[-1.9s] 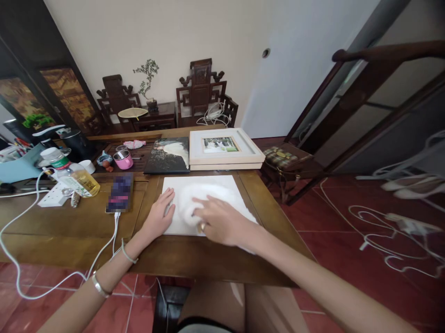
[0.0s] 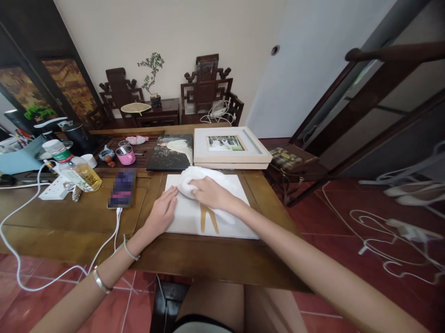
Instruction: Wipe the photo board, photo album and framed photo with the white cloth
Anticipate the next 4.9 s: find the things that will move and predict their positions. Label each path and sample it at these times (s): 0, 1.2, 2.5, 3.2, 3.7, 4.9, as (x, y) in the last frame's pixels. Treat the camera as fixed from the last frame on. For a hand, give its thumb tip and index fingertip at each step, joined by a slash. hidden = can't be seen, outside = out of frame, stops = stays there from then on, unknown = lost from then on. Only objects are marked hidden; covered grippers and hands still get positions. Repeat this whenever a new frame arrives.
white fluffy cloth: (202, 182) (252, 223) (240, 184) (248, 204) (244, 197) (219, 220)
right hand: (195, 190)/(189, 195) (262, 244)/(242, 238) (241, 191)/(236, 194) (258, 220)/(246, 217) (249, 212)/(243, 215) (223, 239)/(207, 240)

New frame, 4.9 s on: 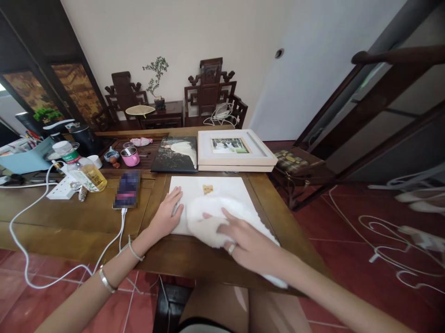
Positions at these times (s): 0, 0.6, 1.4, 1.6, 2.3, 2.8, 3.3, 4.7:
white fluffy cloth: (224, 222) (221, 227) (207, 226) (215, 200) (232, 185) (261, 232) (243, 187) (253, 214)
left hand: (183, 205)/(186, 193) (182, 205)/(186, 193) (177, 197)/(181, 187) (180, 200)/(185, 192) (182, 203)/(187, 194) stops
right hand: (228, 241)/(211, 242) (222, 259)/(207, 258) (207, 260)/(193, 262) (215, 219)/(205, 221) (224, 183)/(219, 189) (272, 262)/(260, 265) (241, 202)/(233, 206) (254, 231)/(242, 234)

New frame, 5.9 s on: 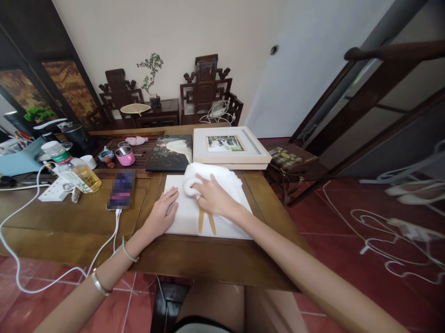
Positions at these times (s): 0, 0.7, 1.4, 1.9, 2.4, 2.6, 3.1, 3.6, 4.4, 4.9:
white fluffy cloth: (212, 185) (214, 184) (212, 199) (192, 180) (246, 202) (256, 234) (238, 182) (253, 230) (259, 236) (227, 189)
right hand: (199, 198)/(190, 196) (201, 196)/(193, 193) (211, 217)/(200, 217) (185, 181)/(181, 186) (251, 221)/(241, 224) (268, 259)/(254, 262) (234, 184)/(232, 189) (267, 253)/(250, 247) (272, 258)/(253, 252) (217, 197)/(208, 199)

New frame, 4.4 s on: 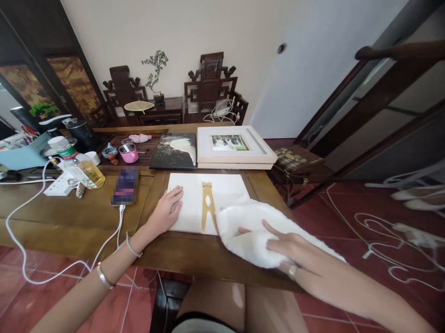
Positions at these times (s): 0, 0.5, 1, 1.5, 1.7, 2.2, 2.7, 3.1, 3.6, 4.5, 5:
white fluffy cloth: (263, 235) (232, 188) (229, 221) (220, 187) (223, 222) (209, 182) (221, 233) (210, 183) (213, 207) (247, 184) (257, 216)
left hand: (181, 202)/(188, 192) (182, 201)/(186, 190) (182, 202)/(186, 190) (182, 202)/(186, 190) (181, 202)/(186, 190) (181, 202)/(186, 190) (180, 202)/(186, 190) (178, 195)/(182, 183) (180, 198)/(185, 189) stops
right hand: (276, 257)/(257, 251) (221, 195)/(212, 197) (233, 240)/(219, 243) (214, 205)/(202, 206) (224, 255)/(209, 254) (200, 194)/(193, 195) (222, 268)/(206, 266) (193, 198)/(188, 194) (223, 225)/(218, 232) (241, 183)/(240, 189) (266, 233)/(254, 233)

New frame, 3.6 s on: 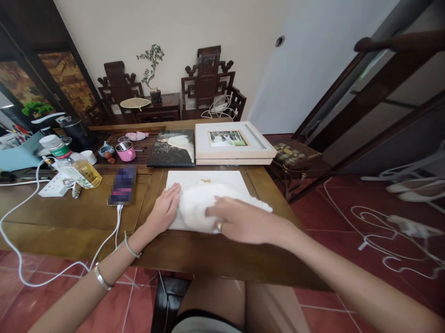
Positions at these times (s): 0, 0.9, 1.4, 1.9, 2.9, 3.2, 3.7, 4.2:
white fluffy cloth: (212, 205) (247, 181) (256, 213) (246, 184) (242, 180) (253, 224) (230, 185) (229, 231)
right hand: (222, 223)/(218, 230) (240, 180)/(239, 186) (266, 230)/(254, 230) (244, 193)/(242, 199) (236, 186)/(235, 191) (256, 251)/(245, 257) (218, 186)/(213, 192) (232, 266)/(216, 268)

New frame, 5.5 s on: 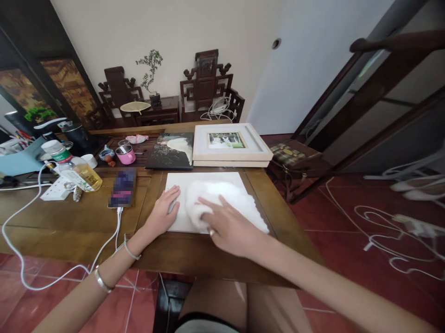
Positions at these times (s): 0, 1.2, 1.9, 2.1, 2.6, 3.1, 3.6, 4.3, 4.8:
white fluffy cloth: (220, 204) (215, 187) (208, 213) (212, 189) (193, 178) (253, 201) (247, 187) (266, 234) (247, 179)
left hand: (179, 203)/(184, 192) (180, 202)/(184, 191) (174, 195)/(181, 188) (176, 196)/(183, 190) (177, 197)/(183, 191) stops
right hand: (214, 229)/(201, 227) (204, 200)/(196, 199) (223, 237)/(210, 246) (211, 203)/(204, 208) (185, 177)/(180, 182) (254, 213)/(255, 219) (245, 192)/(238, 195) (280, 259)/(256, 251) (244, 181)/(244, 186)

